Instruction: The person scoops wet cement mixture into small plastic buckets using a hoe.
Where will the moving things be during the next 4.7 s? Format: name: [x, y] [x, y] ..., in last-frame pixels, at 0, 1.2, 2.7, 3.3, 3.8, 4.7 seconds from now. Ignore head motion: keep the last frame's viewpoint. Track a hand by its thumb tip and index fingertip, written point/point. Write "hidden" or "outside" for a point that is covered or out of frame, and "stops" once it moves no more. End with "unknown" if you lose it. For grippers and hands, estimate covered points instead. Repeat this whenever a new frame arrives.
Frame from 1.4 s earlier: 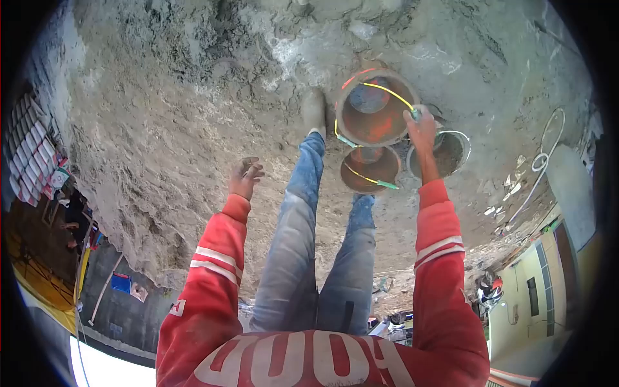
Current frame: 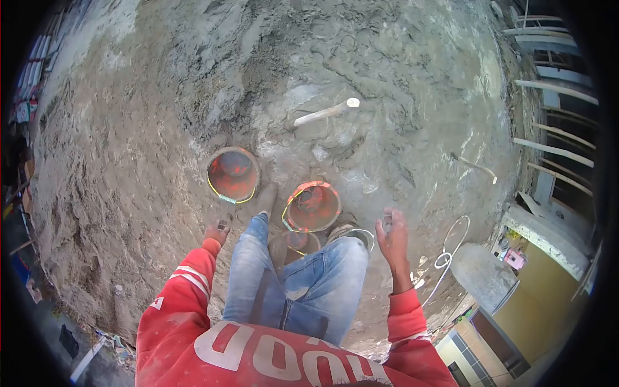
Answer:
hoe with wooden handle: [319, 115] [331, 91] [276, 63] [290, 62] [223, 91] [262, 111]
left hand: [229, 228]/[224, 223] [339, 98]/[340, 108] [304, 73]/[299, 82] [309, 72]/[308, 78] [254, 84]/[255, 91] [294, 105]/[290, 111]
right hand: [381, 222]/[387, 211] [395, 154]/[402, 145] [354, 102]/[354, 98] [355, 99]/[357, 97] [314, 106]/[310, 102] [348, 128]/[347, 124]

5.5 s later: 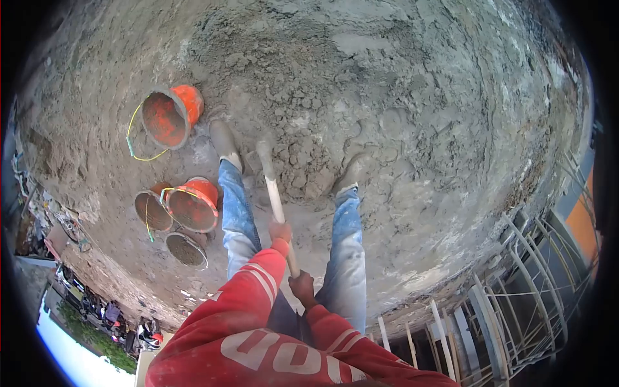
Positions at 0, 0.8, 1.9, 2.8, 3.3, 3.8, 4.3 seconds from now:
hoe with wooden handle: [277, 205] [328, 133] [320, 182] [361, 144] [318, 177] [301, 107] [274, 209]
left hand: [286, 220]/[279, 217] [328, 149]/[319, 143] [320, 206]/[312, 198] [362, 157]/[353, 152] [321, 214]/[313, 207] [305, 121]/[292, 111] [289, 229]/[278, 224]
right hand: [289, 276]/[294, 273] [301, 214]/[302, 215] [287, 257]/[287, 258] [324, 211]/[326, 214] [279, 259]/[282, 253] [280, 185]/[280, 191] [282, 283]/[285, 279]

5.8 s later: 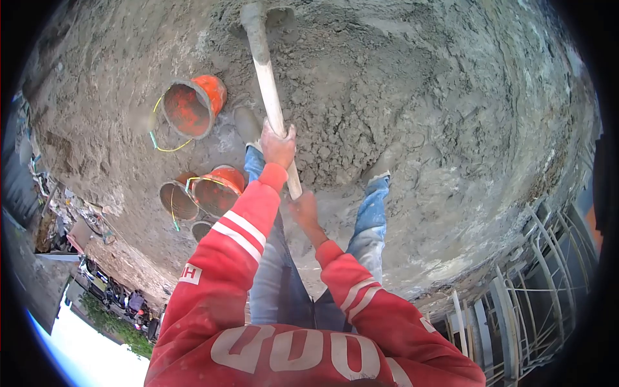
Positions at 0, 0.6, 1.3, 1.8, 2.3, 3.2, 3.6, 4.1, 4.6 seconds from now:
hoe with wooden handle: [271, 97] [304, 166] [316, 157] [299, 167] [297, 177] [309, 229] [316, 180] [331, 201] [327, 205]
orange bucket with yellow handle: [192, 106] [192, 106] [192, 106] [192, 106] [192, 106] [192, 106] [192, 106] [192, 106] [228, 130]
left hand: [291, 127]/[274, 119] [308, 184]/[299, 181] [318, 170]/[314, 173] [314, 169]/[313, 168] [302, 179]/[296, 172] [325, 241]/[318, 238] [328, 187]/[318, 185] [195, 163]/[174, 166] [228, 156]/[227, 142]
right hand: [287, 196]/[293, 190] [301, 229]/[304, 235] [314, 213]/[316, 223] [295, 219]/[299, 221] [292, 237]/[293, 243] [334, 283]/[339, 276] [328, 247]/[333, 246] [335, 264]/[335, 265] [325, 262]/[327, 265]

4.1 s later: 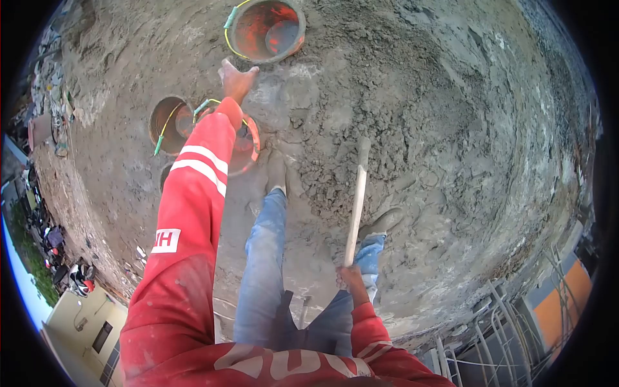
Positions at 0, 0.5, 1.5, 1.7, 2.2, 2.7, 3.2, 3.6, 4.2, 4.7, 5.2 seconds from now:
hoe with wooden handle: [360, 193] [350, 199] [356, 203] [353, 202] [352, 198] [331, 219] [271, 68] [299, 159] [355, 208] [352, 230] [345, 277]
orange bucket with yellow handle: [267, 29] [309, 64] [428, 214] stops
left hand: [257, 69]/[226, 60] [353, 58]/[349, 51] [326, 190]/[316, 185] [245, 170]/[239, 172] [247, 171]/[248, 175] [346, 225]/[335, 228] [285, 66]/[275, 69] [307, 164]/[297, 163] [371, 229]/[361, 223] [351, 231]/[342, 225] [348, 260]/[345, 263]
right hand: [337, 268]/[337, 270] [324, 264]/[324, 269] [336, 266]/[336, 269] [330, 266]/[329, 269] [323, 265]/[324, 263] [314, 298]/[318, 297] [275, 146]/[284, 142] [301, 240]/[311, 234] [334, 292]/[343, 284] [330, 283]/[328, 290] [382, 320]/[385, 313]

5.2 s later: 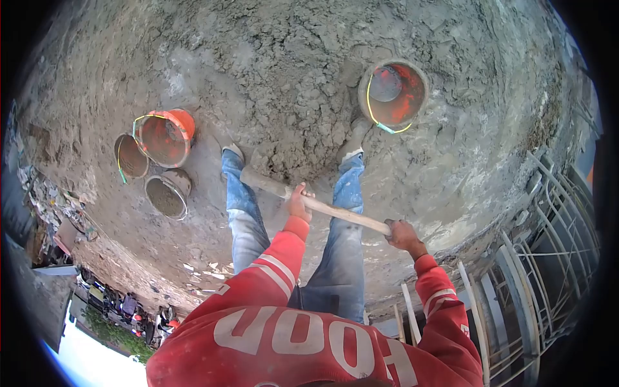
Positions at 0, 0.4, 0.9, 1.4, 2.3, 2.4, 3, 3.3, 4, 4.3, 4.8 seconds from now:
hoe with wooden handle: [311, 202] [313, 204] [346, 179] [182, 112] [311, 205] [326, 200] [313, 171] [233, 107] [325, 194] [337, 206] [327, 188]
left hand: [303, 183]/[302, 188] [304, 186]/[304, 190] [332, 153]/[330, 156] [191, 102]/[189, 105] [295, 173]/[294, 177] [312, 181]/[311, 184] [309, 147]/[308, 151] [233, 86]/[228, 91] [334, 175]/[332, 178] [330, 190]/[329, 194] [319, 168]/[319, 173]
right hand: [386, 239]/[388, 229] [398, 249]/[397, 235] [424, 234]/[427, 216] [238, 177]/[245, 164] [369, 259]/[376, 243] [401, 241]/[405, 226] [349, 229]/[357, 225] [286, 167]/[291, 157] [342, 259]/[349, 261] [412, 238]/[413, 228] [376, 241]/[381, 227]

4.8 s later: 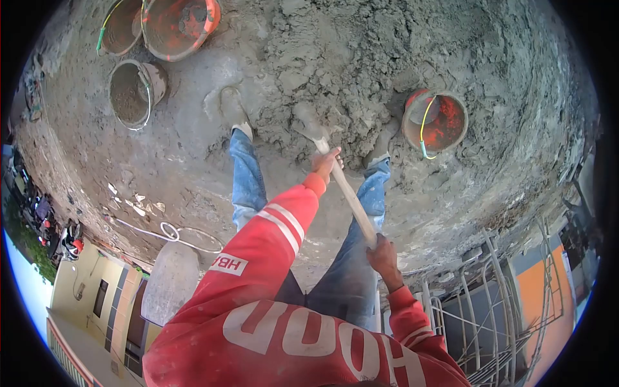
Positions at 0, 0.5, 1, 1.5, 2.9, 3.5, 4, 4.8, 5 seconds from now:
hoe with wooden handle: [339, 174] [206, 124] [323, 169] [294, 13] [351, 233] [274, 66] [339, 190] [323, 86] [356, 75]
left hand: [340, 149]/[336, 154] [204, 107]/[201, 110] [325, 156]/[315, 154] [304, 5]/[289, 4] [360, 214]/[356, 218] [274, 35]/[271, 39] [334, 168]/[332, 172] [332, 63]/[324, 61] [369, 60]/[354, 51]
right hand: [366, 252]/[374, 239] [286, 172]/[288, 158] [333, 250]/[337, 249] [309, 103]/[321, 91] [403, 277]/[408, 267] [309, 164]/[320, 153] [372, 259]/[379, 253] [326, 179]/[337, 169] [349, 162]/[362, 152]

